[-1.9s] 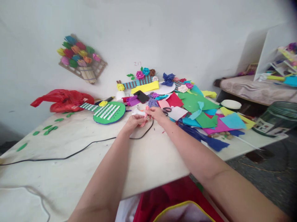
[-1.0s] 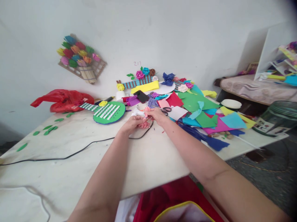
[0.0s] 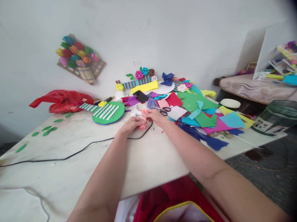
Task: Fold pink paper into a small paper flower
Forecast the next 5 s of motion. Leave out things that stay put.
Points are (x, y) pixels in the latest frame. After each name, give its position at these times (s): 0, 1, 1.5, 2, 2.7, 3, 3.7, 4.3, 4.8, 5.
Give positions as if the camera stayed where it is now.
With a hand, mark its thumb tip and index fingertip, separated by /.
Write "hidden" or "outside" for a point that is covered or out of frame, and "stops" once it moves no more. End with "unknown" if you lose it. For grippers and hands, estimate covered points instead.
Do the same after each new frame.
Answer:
pink paper flower: (144, 118) (136, 115) (138, 115) (138, 114) (139, 115) (138, 115) (137, 117) stops
left hand: (146, 122)/(145, 126) (138, 112)/(139, 112) (139, 112)/(140, 113) (142, 111)/(141, 114) (139, 111)/(140, 114) (138, 111)/(140, 114) (139, 113)/(139, 116) (136, 113)/(137, 115) stops
right hand: (141, 114)/(145, 117) (138, 116)/(138, 120) (138, 117)/(142, 122) (141, 116)/(142, 119) (141, 113)/(140, 118) (142, 116)/(140, 119) (142, 119)/(141, 120) (140, 119)/(138, 117) (142, 120)/(137, 116) (143, 120)/(137, 116)

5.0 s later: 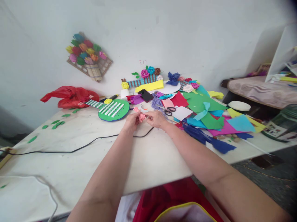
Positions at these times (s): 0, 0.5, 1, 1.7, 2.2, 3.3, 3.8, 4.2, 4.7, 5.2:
pink paper flower: (142, 116) (142, 116) (143, 115) (143, 115) (145, 115) (146, 116) (147, 116) (146, 115) (147, 114) (147, 113)
left hand: (141, 111)/(142, 113) (143, 111)/(143, 114) (143, 112)/(144, 115) (142, 112)/(144, 115) (147, 110)/(143, 109) (147, 115)/(148, 116) (148, 115)/(149, 114) (149, 118)/(148, 114) (149, 117)/(145, 108) (149, 116)/(141, 106)
right hand: (147, 119)/(142, 114) (146, 118)/(142, 114) (147, 114)/(143, 114) (146, 114)/(145, 116) (147, 113)/(149, 118) (146, 114)/(147, 116) (148, 114)/(148, 116) stops

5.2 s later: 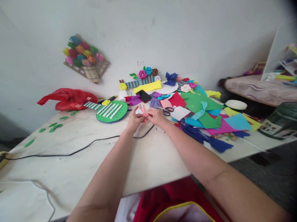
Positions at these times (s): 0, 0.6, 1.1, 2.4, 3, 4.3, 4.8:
left hand: (147, 117)/(139, 107) (148, 118)/(141, 109) (147, 117)/(146, 117) (149, 117)/(147, 121) (149, 118)/(148, 121) (146, 116)/(146, 121) (147, 117)/(145, 121)
right hand: (147, 115)/(145, 116) (147, 117)/(146, 117) (147, 114)/(146, 116) (146, 113)/(146, 115) (146, 114)/(146, 115) (145, 114)/(148, 118) (149, 108)/(148, 114)

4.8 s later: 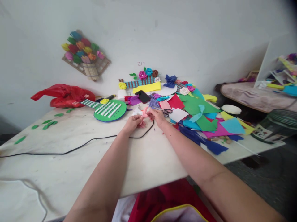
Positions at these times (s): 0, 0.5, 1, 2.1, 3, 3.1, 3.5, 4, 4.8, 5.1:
right hand: (149, 109)/(147, 114) (149, 110)/(148, 111) (148, 112)/(149, 114) (147, 113)/(147, 117) (147, 117)/(145, 118) (146, 118)/(144, 118) (144, 118)/(143, 119) (143, 116)/(144, 116) (144, 120)/(144, 118) (144, 119)/(145, 119)

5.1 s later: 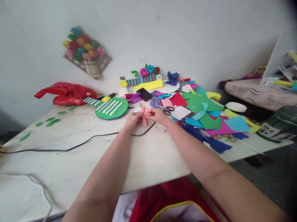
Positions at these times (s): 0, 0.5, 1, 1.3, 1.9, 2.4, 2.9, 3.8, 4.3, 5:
left hand: (144, 113)/(145, 117) (144, 114)/(145, 117) (144, 114)/(146, 116) (144, 114)/(147, 116) (145, 116)/(148, 117) (144, 115)/(148, 115) (149, 118)/(147, 113) (145, 117)/(144, 113) (146, 118)/(146, 113) (147, 119)/(147, 117)

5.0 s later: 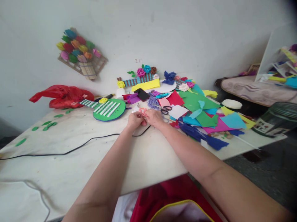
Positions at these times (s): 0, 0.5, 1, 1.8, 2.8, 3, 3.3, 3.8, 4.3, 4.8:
left hand: (145, 120)/(145, 117) (144, 119)/(144, 117) (141, 117)/(141, 110) (143, 112)/(143, 114) (147, 113)/(144, 119) (146, 114)/(142, 114) (144, 116)/(144, 109) (142, 115)/(143, 112) stops
right hand: (144, 116)/(144, 116) (143, 115)/(144, 115) (143, 115)/(143, 113) (146, 108)/(146, 112) (148, 108)/(147, 111) (148, 109)/(147, 111) (147, 110)/(146, 112) (150, 109)/(147, 104) (148, 112)/(146, 109) (145, 114)/(145, 112)

